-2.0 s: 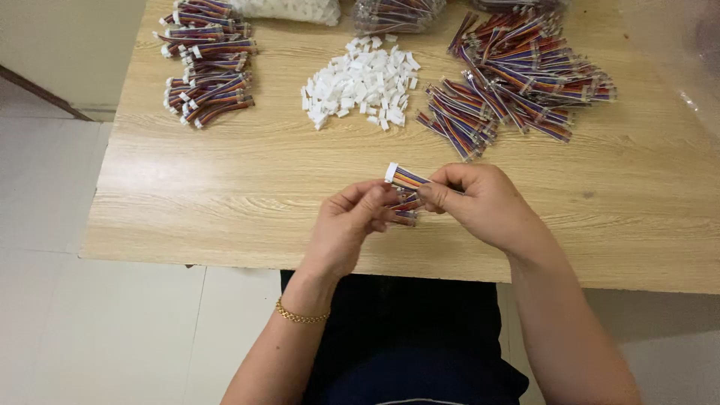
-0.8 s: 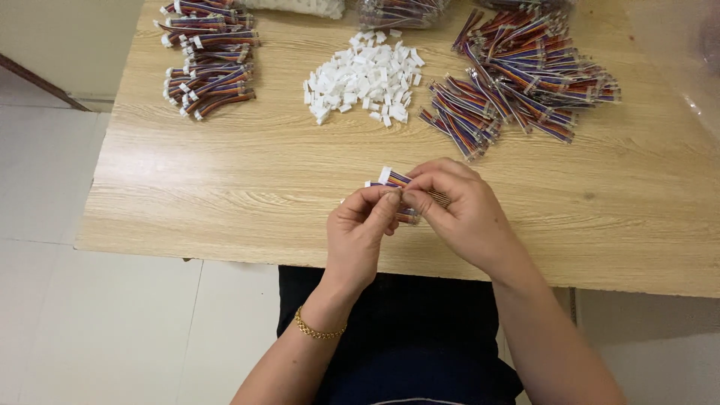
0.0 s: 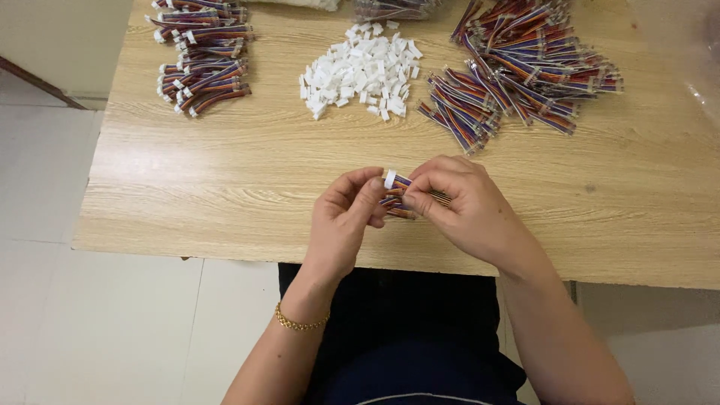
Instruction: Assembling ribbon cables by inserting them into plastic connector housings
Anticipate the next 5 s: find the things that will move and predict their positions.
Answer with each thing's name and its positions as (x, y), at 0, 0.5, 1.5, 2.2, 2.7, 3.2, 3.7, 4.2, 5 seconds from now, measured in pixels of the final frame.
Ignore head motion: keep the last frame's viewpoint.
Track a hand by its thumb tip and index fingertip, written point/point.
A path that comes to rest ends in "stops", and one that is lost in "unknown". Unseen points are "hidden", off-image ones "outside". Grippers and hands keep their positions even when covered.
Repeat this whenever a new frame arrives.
right hand: (405, 196)/(411, 206) (406, 221)/(404, 223) (406, 202)/(415, 209) (407, 196)/(421, 209) (409, 194)/(422, 207) (408, 193)/(418, 203) (405, 196)/(415, 207) (407, 192)/(421, 206) (403, 199)/(409, 207)

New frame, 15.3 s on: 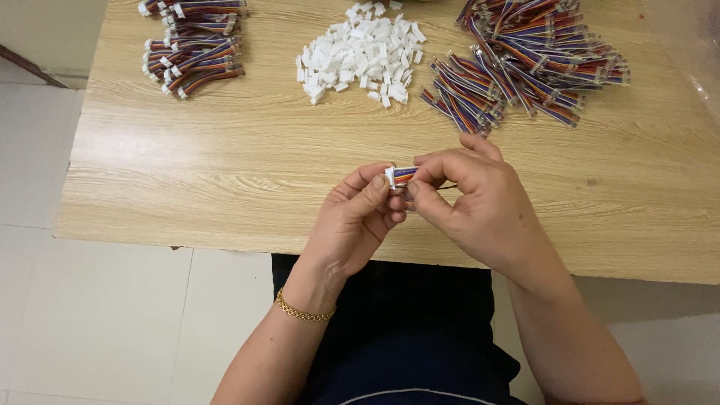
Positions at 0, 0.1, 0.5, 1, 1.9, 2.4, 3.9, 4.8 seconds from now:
multicolored ribbon cable with white connector: (407, 175) (409, 175) (409, 175) (410, 176) (413, 179) (416, 180) (416, 179) (434, 171)
left hand: (385, 183)/(390, 171) (386, 182)/(392, 171) (387, 182)/(392, 170) (386, 180)/(385, 168) (390, 186)/(389, 173) (395, 188)/(394, 174) (396, 190)/(396, 174) (403, 178)/(405, 156)
right hand: (415, 188)/(419, 191) (415, 188)/(421, 193) (415, 187)/(419, 190) (416, 185)/(421, 190) (418, 190)/(425, 200) (420, 192)/(423, 194) (418, 189)/(422, 196) (435, 193)/(444, 198)

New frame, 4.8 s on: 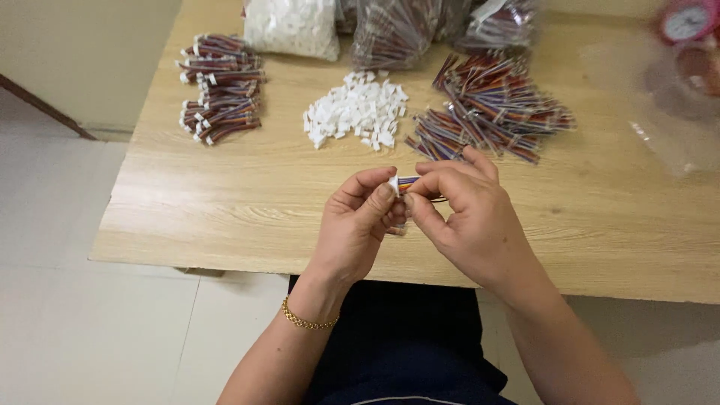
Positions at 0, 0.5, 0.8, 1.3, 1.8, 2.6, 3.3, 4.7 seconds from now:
multicolored ribbon cable with white connector: (411, 185) (455, 218) (455, 213) (448, 159) (452, 120) (429, 83) stops
left hand: (389, 191)/(390, 175) (418, 221)/(419, 199) (421, 220)/(420, 200) (420, 170)/(420, 154) (423, 132)/(423, 117) (404, 95)/(406, 86) (405, 94)/(409, 96) (408, 94)/(411, 99)
right hand: (410, 199)/(416, 202) (449, 241)/(456, 257) (452, 234)/(460, 244) (448, 171)/(455, 182) (451, 129)/(452, 132) (429, 92)/(433, 98) (418, 94)/(424, 96) (423, 80)/(430, 96)

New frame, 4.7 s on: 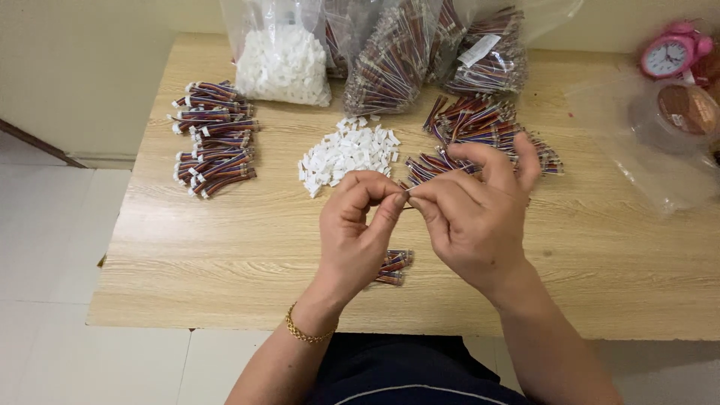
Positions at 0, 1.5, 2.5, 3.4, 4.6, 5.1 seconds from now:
multicolored ribbon cable with white connector: (422, 188) (441, 188) (442, 191) (452, 196) (465, 196) (456, 206)
left hand: (399, 195)/(402, 199) (407, 206)/(410, 205) (409, 210)/(410, 211) (419, 224)/(423, 222) (425, 222)/(430, 220) (426, 216)/(428, 217)
right hand: (414, 192)/(421, 199) (425, 204)/(429, 207) (428, 205)/(430, 207) (447, 221)/(440, 219) (454, 215)/(451, 215) (440, 213)/(444, 212)

